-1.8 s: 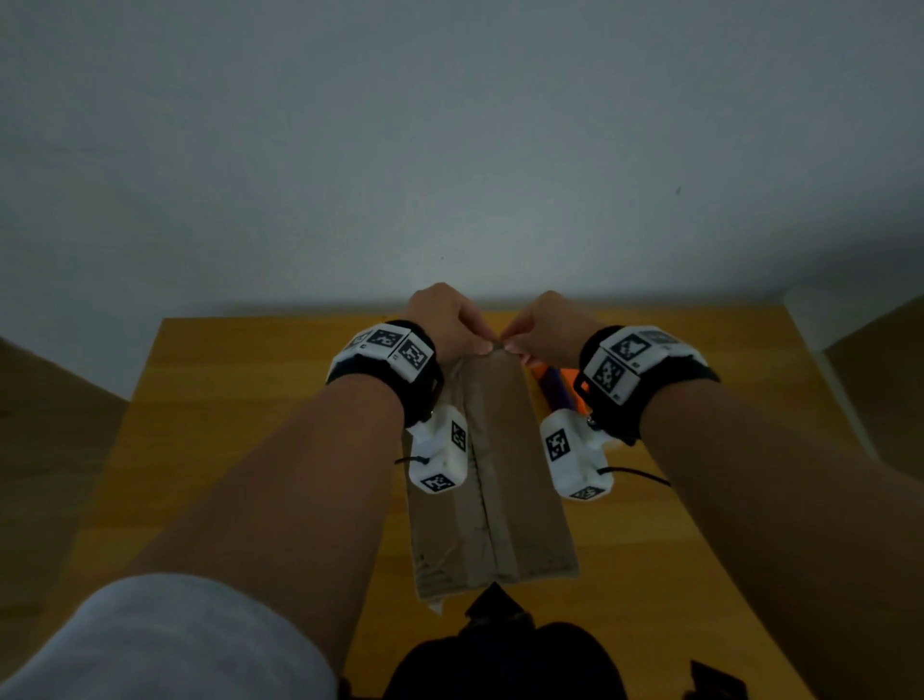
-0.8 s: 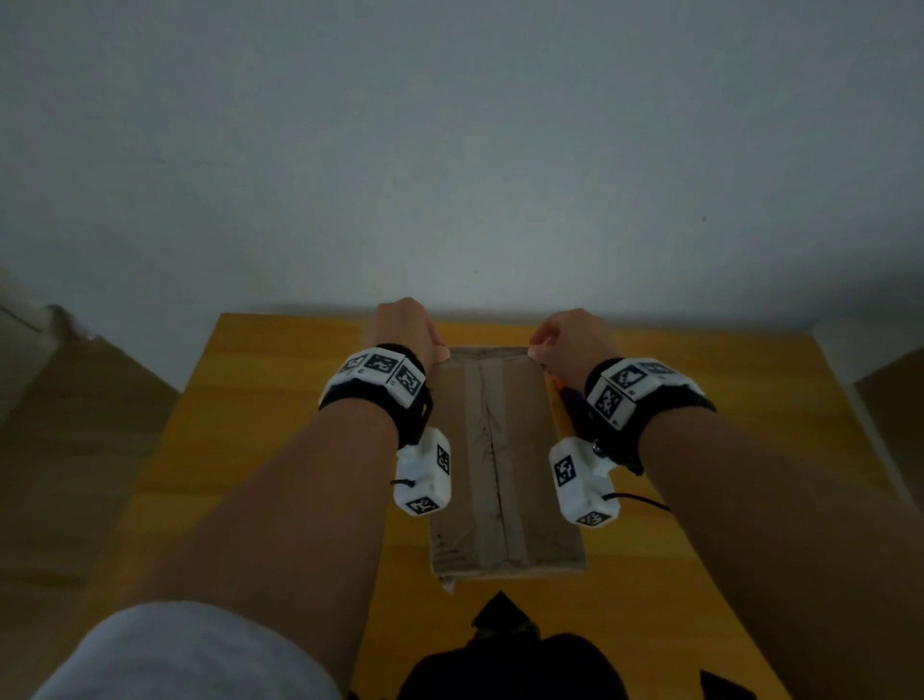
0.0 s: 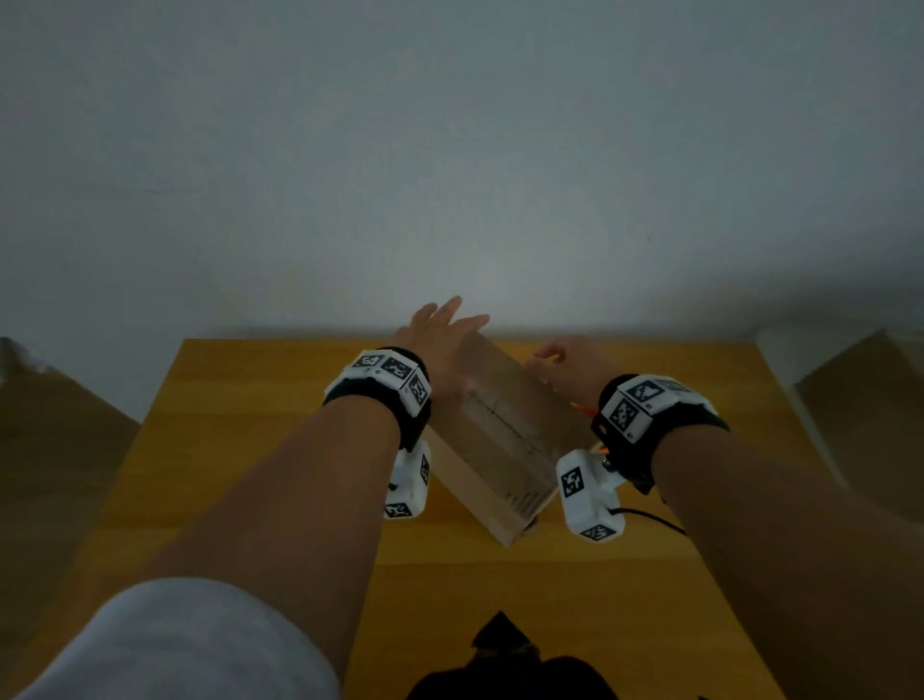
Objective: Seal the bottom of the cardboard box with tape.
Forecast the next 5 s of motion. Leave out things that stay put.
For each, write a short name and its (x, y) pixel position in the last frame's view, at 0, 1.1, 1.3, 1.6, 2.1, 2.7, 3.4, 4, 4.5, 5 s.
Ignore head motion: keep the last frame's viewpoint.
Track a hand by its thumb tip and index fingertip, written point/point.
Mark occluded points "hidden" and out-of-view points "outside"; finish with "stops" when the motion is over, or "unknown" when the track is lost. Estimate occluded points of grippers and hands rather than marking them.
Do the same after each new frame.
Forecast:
brown cardboard box: (494, 426) (445, 430) (444, 428) (442, 428) (467, 455) (460, 477) stops
orange and purple tape dispenser: (589, 416) (589, 416) (589, 416) (562, 402) (596, 393) (623, 351) (626, 359) (607, 382) (594, 398) (608, 385)
left hand: (473, 385)/(484, 315) (481, 386)/(450, 361) (495, 382)/(469, 367) (495, 386)/(459, 370) (491, 385)/(459, 325) (481, 313)/(475, 313) (490, 312)/(496, 323) (462, 318)/(468, 315) (459, 332)/(450, 339) (426, 351)/(423, 356)
right hand: (526, 357)/(533, 360) (543, 374)/(547, 395) (561, 399)/(575, 420) (548, 445)/(562, 435) (598, 408)/(607, 419) (577, 312)/(603, 344) (579, 304)/(603, 335) (538, 366)/(564, 337) (583, 403)/(579, 353) (603, 410)/(597, 358)

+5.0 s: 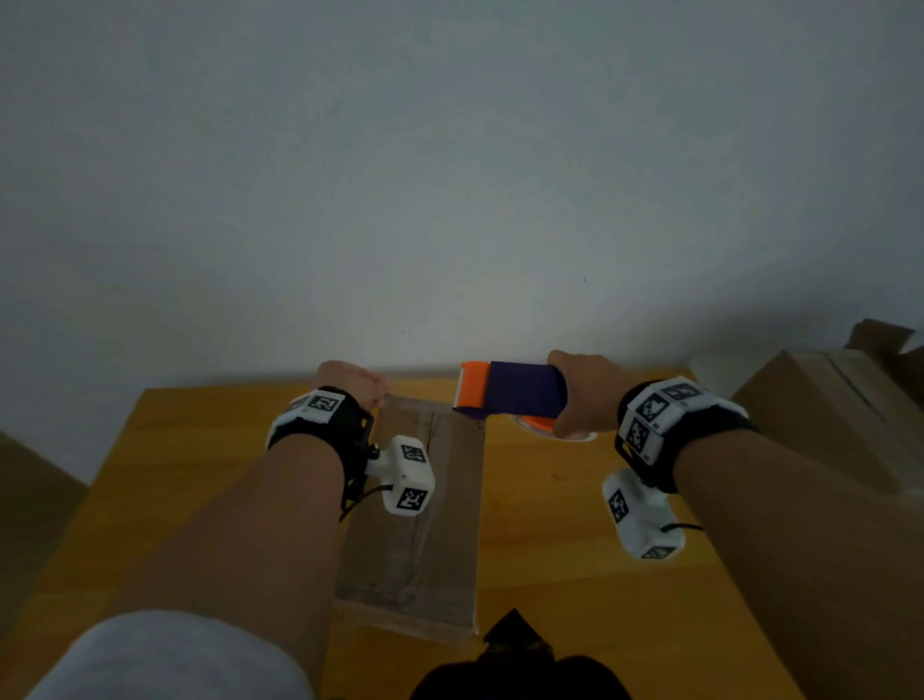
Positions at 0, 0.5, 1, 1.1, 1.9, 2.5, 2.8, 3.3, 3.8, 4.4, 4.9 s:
orange and purple tape dispenser: (523, 393) (509, 391) (511, 394) (512, 394) (510, 396) (567, 405) (560, 413) (572, 445) (540, 418) (526, 439) hidden
left hand: (389, 387)/(386, 392) (387, 392)/(388, 393) (396, 392)/(388, 387) (396, 391)/(373, 385) (416, 395)/(414, 392) (414, 396)/(408, 394) (413, 396)/(408, 395) (398, 397)/(392, 397) (405, 396)/(398, 397) (405, 399)/(402, 399) (419, 401)/(419, 401)
right hand: (550, 432)/(543, 386) (533, 422)/(528, 380) (525, 429)/(527, 388) (526, 430)/(527, 390) (531, 433)/(529, 393) (594, 442)/(588, 411) (601, 446)/(596, 424) (580, 472)/(599, 456) (546, 430)/(559, 414) (529, 447)/(543, 443) (455, 403)/(441, 393)

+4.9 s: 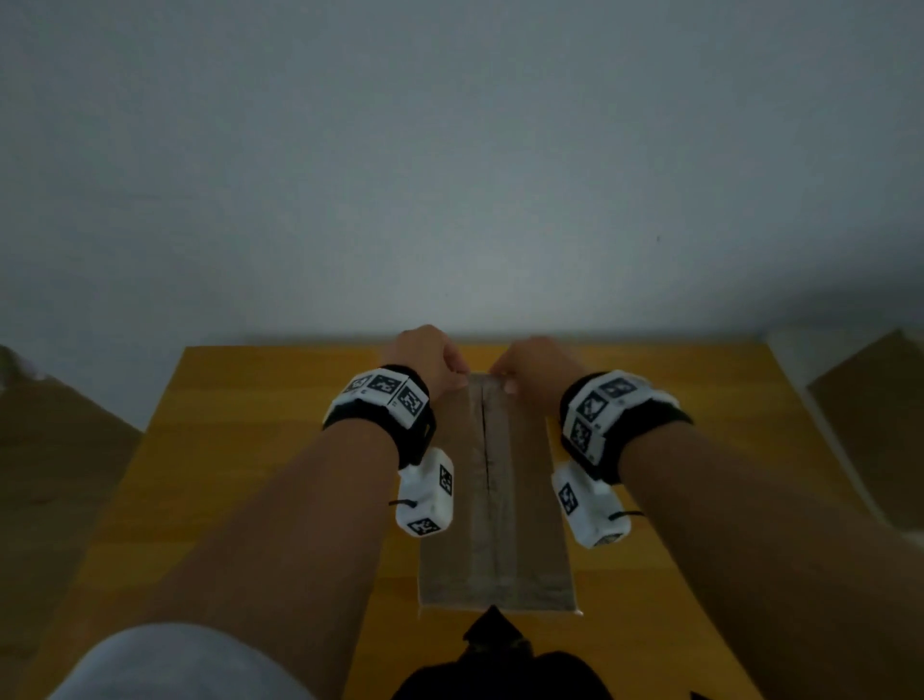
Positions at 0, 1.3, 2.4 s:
brown cardboard box: (491, 483) (488, 492) (487, 400)
left hand: (469, 373)/(468, 372) (445, 368)/(446, 331) (425, 381)/(372, 365)
right hand: (508, 377)/(492, 364) (560, 378)/(560, 404) (562, 400)/(576, 426)

